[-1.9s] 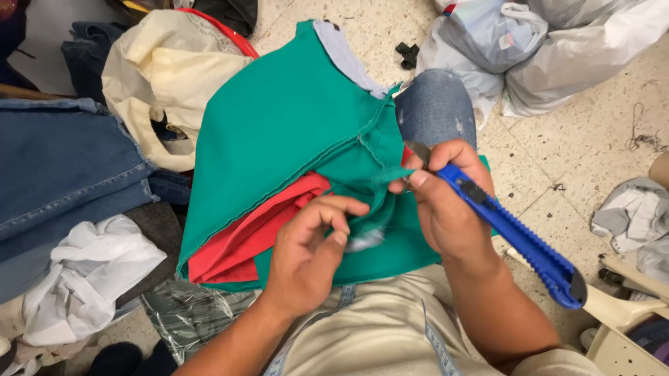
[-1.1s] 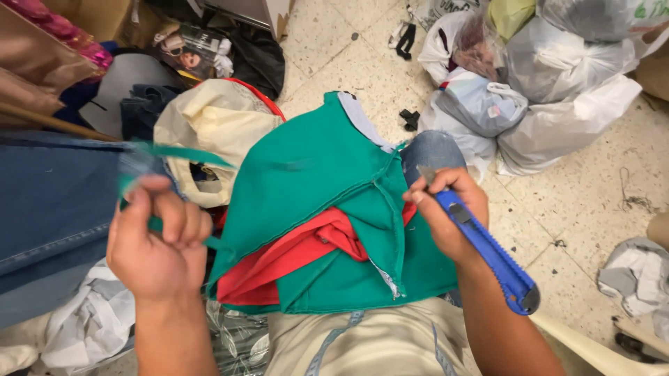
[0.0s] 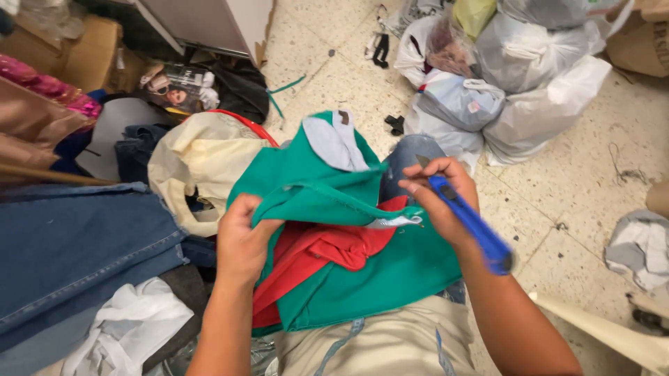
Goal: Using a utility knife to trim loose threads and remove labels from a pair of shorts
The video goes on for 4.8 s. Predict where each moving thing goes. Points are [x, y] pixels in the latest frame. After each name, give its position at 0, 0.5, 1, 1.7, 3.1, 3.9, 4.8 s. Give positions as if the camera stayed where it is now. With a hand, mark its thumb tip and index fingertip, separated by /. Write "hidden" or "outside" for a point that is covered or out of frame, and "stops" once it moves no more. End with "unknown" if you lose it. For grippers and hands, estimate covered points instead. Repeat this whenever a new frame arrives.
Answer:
blue utility knife: [468, 217] [375, 216] [345, 192] [436, 301] [418, 342] [438, 250] [440, 257]
green shorts: [329, 204] [202, 244] [348, 321] [366, 284] stops
red shorts: [319, 251] [304, 250] [279, 180] [397, 240] [285, 254] [291, 233] [286, 224]
left hand: [280, 211]/[266, 215] [18, 374]/outside [332, 364]/[349, 296] [303, 301]/[314, 268] [235, 345]/[248, 324] [280, 327]/[279, 331] [346, 227]/[358, 238]
right hand: [409, 187]/[428, 172] [341, 219]/[362, 187] [299, 209]/[305, 194] [380, 319]/[355, 302] [354, 351]/[366, 321] [371, 207]/[386, 202] [368, 225]/[390, 212]

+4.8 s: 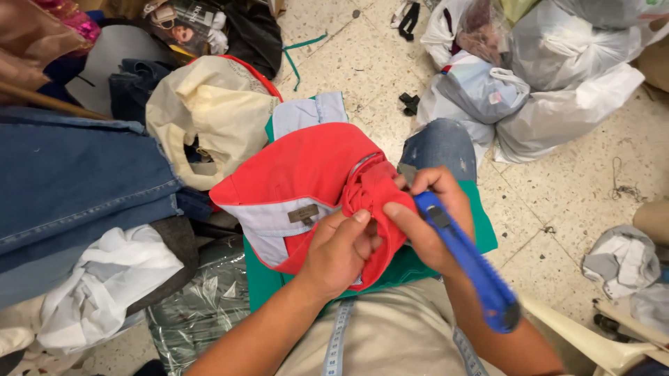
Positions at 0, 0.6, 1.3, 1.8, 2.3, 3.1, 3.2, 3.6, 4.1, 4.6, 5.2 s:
blue utility knife: [462, 251] [469, 267] [493, 278] [485, 287] [451, 254] [517, 292] [501, 289] [554, 297] [537, 298] [428, 310] [414, 288]
red shorts: [311, 193] [314, 196] [321, 195] [318, 193] [318, 191] [327, 196] [327, 191] [354, 206] [350, 205] [328, 196] [317, 194]
left hand: [371, 205]/[381, 219] [368, 224]/[373, 214] [369, 231]/[374, 233] [383, 248]/[394, 247] [375, 225]/[370, 226] [379, 241]/[370, 253] [396, 249]/[393, 256] [331, 242]/[315, 251] [341, 245]/[342, 224] [355, 267]/[376, 205] [363, 257]/[355, 202]
right hand: [391, 207]/[415, 196] [390, 216]/[415, 218] [413, 225]/[439, 228] [407, 238]/[428, 242] [378, 225]/[398, 218] [414, 242]/[449, 248] [405, 246]/[436, 247] [443, 256]/[486, 260] [426, 261]/[452, 254] [364, 252]/[382, 255] [364, 246]/[379, 241]

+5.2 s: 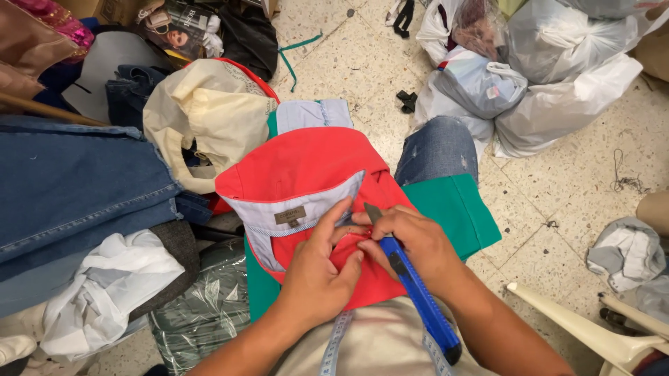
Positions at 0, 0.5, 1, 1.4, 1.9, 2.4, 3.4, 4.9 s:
blue utility knife: [412, 284] [465, 285] [404, 284] [422, 300] [464, 291] [401, 296] [441, 283] [442, 285]
red shorts: [311, 193] [318, 199] [313, 194] [319, 201] [309, 204] [290, 203] [313, 189] [311, 188]
left hand: [360, 255]/[350, 200] [272, 199]/[270, 176] [330, 229]/[328, 224] [308, 229]/[301, 242] [229, 233]/[194, 208] [276, 264]/[299, 269] [367, 239]/[368, 236] [336, 238]/[339, 244]
right hand: [361, 244]/[376, 239] [392, 234]/[419, 243] [347, 222]/[377, 220] [379, 244]/[398, 240] [410, 241]/[438, 232] [318, 275]/[344, 257] [380, 225]/[413, 231] [379, 231]/[401, 227]

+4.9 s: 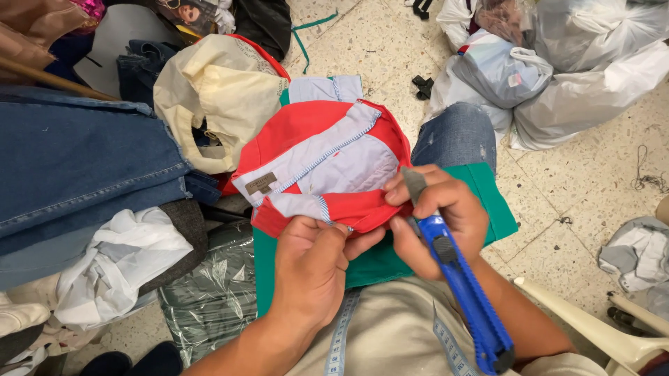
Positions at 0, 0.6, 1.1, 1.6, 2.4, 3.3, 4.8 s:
blue utility knife: [460, 277] [458, 309] [468, 314] [481, 325] [475, 314] [468, 281] [496, 343]
red shorts: [326, 169] [323, 167] [326, 168] [335, 170] [340, 169] [335, 165] [343, 166]
left hand: [349, 223]/[352, 229] [358, 224]/[360, 227] [380, 240]/[391, 221] [388, 259]/[412, 229] [406, 249]/[419, 247] [368, 237]/[360, 225] [380, 220]/[364, 257]
right hand: [395, 217]/[420, 214] [408, 265]/[429, 255] [422, 274]/[442, 272] [439, 293]/[447, 285] [451, 284]/[469, 282] [385, 224]/[430, 213] [453, 335]/[449, 313]

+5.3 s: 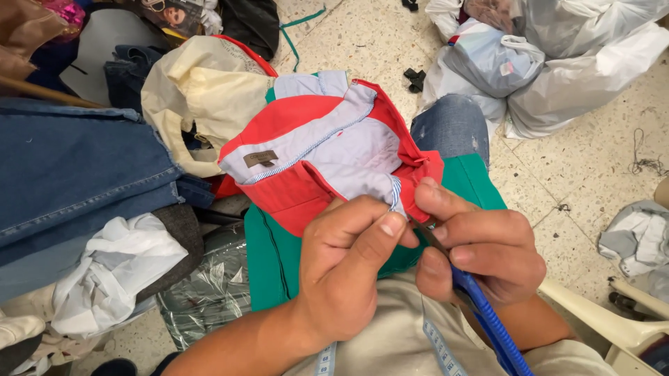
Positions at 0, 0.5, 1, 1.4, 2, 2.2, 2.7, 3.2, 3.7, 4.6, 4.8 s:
blue utility knife: [481, 305] [468, 303] [489, 307] [485, 307] [468, 266] [474, 267] [474, 270] [484, 301] [474, 294] [517, 300] [516, 295]
red shorts: [329, 159] [333, 158] [341, 155] [342, 156] [330, 154] [330, 155] [321, 158] [329, 155] [337, 156] [345, 152] [344, 154]
left hand: [394, 217]/[410, 246] [402, 223]/[416, 255] [402, 234]/[412, 267] [400, 234]/[406, 269] [361, 219]/[338, 243] [368, 222]/[343, 214] [354, 228]/[344, 235] [405, 219]/[389, 229] [417, 223]/[404, 232] [402, 253]/[389, 255] [404, 255]/[390, 256]
right hand: [432, 259]/[462, 257] [431, 254]/[455, 253] [458, 270]/[484, 272] [441, 266]/[458, 261] [379, 216]/[412, 191] [375, 208]/[395, 205] [379, 207]/[395, 200] [463, 261]/[490, 256] [446, 244]/[476, 247] [475, 250]/[503, 249] [469, 251]/[498, 244]

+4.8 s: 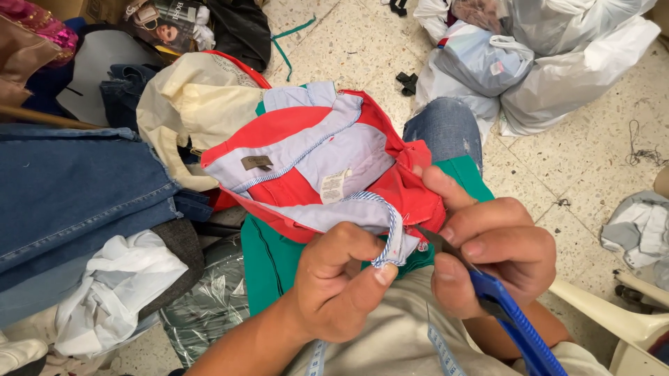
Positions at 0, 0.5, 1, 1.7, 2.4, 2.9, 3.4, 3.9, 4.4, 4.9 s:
blue utility knife: [498, 301] [493, 301] [473, 254] [487, 267] [430, 308] [451, 309] [469, 313] [480, 305] [412, 264] [404, 250]
red shorts: [324, 169] [326, 169] [318, 175] [318, 175] [305, 173] [299, 176] [300, 178] [302, 180] [298, 172] [288, 179]
left hand: [387, 267]/[375, 267] [365, 251]/[358, 251] [368, 257]/[366, 236] [335, 221]/[354, 226] [338, 237]/[349, 246] [350, 260]/[336, 275] [350, 264]/[334, 281] [359, 267]/[347, 281] [327, 247]/[316, 257] [221, 246]/[179, 270]
right hand: [451, 258]/[478, 251] [451, 272]/[460, 255] [363, 205]/[398, 204] [382, 215]/[415, 204] [381, 267]/[396, 259] [389, 268]/[406, 261] [408, 263]/[419, 263] [452, 281]/[455, 263] [341, 229]/[362, 223] [336, 210]/[352, 204]

